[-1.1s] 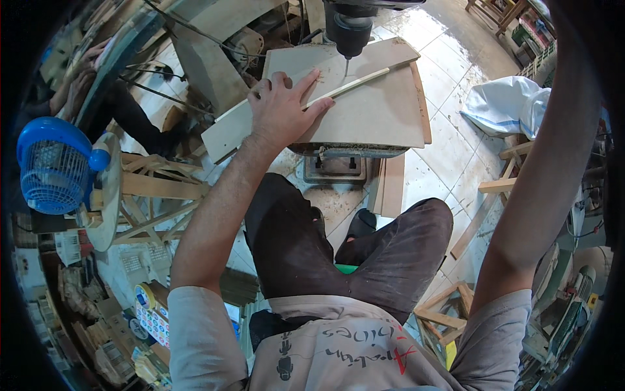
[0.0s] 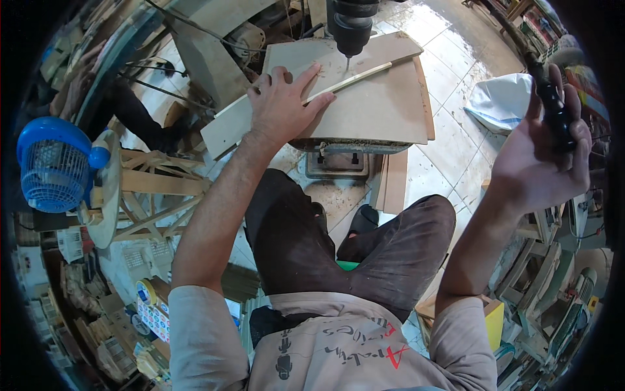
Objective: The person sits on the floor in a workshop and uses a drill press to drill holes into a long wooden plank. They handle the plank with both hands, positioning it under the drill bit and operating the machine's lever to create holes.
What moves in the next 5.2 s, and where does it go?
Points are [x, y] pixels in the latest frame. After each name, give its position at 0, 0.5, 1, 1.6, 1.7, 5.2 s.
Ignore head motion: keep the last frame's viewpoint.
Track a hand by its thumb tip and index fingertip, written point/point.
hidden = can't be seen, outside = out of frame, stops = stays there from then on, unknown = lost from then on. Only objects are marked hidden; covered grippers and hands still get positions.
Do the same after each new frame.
long wooden plank with edge strips: [312, 85] [312, 87] [313, 88] [320, 112] [320, 112] [353, 181]
left hand: [330, 99]/[315, 68] [331, 98]/[316, 68] [330, 100]/[316, 70] [333, 139]/[328, 99] [333, 142]/[331, 101] [349, 212]/[378, 172]

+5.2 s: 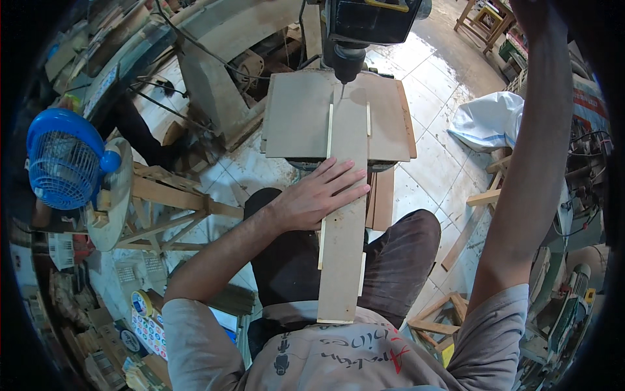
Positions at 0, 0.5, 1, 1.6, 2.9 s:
long wooden plank with edge strips: [346, 195] [346, 196] [345, 196] [345, 197] [341, 217]
drill press feed lever with black grip: hidden hidden [551, 39] [519, 100] hidden
left hand: [343, 223]/[368, 187] [345, 222]/[368, 187] [344, 222]/[367, 186] [343, 222]/[366, 185] [334, 233]/[367, 218]

